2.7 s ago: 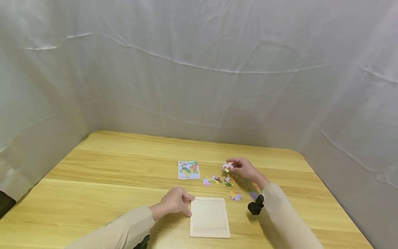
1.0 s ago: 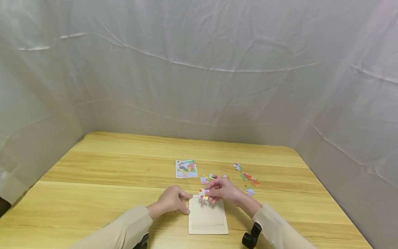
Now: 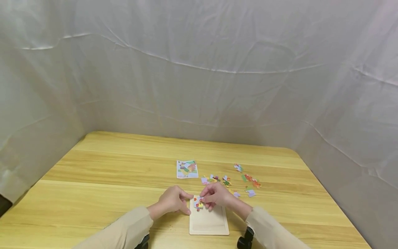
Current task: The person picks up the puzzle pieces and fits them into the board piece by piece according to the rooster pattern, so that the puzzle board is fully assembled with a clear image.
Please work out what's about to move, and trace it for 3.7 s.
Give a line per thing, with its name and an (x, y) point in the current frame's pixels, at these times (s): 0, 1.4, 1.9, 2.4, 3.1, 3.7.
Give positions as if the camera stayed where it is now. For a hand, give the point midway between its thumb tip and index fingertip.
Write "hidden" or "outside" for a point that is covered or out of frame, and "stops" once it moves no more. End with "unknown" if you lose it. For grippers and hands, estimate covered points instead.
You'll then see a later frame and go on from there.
right hand: (202, 199) (199, 204) (199, 204) (199, 202) (206, 197) (214, 197)

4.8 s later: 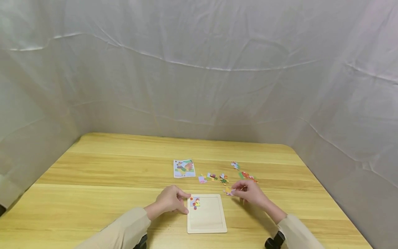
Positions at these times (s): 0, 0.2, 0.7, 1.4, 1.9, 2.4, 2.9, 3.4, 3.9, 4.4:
right hand: (233, 191) (235, 190) (244, 185) (256, 178) (251, 171) (243, 167) (237, 166) stops

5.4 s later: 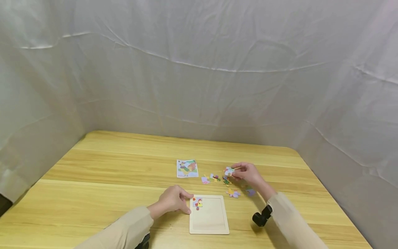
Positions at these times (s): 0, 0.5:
light blue puzzle piece with red and green marks: (229, 172) (224, 180)
right hand: (233, 171) (229, 179)

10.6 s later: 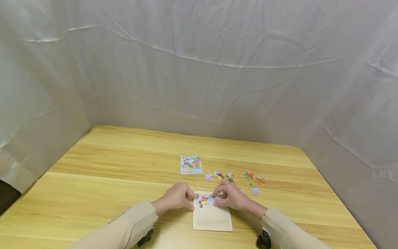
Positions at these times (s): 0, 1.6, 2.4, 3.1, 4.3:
right hand: (213, 201) (222, 195) (237, 187) (250, 177) (250, 173)

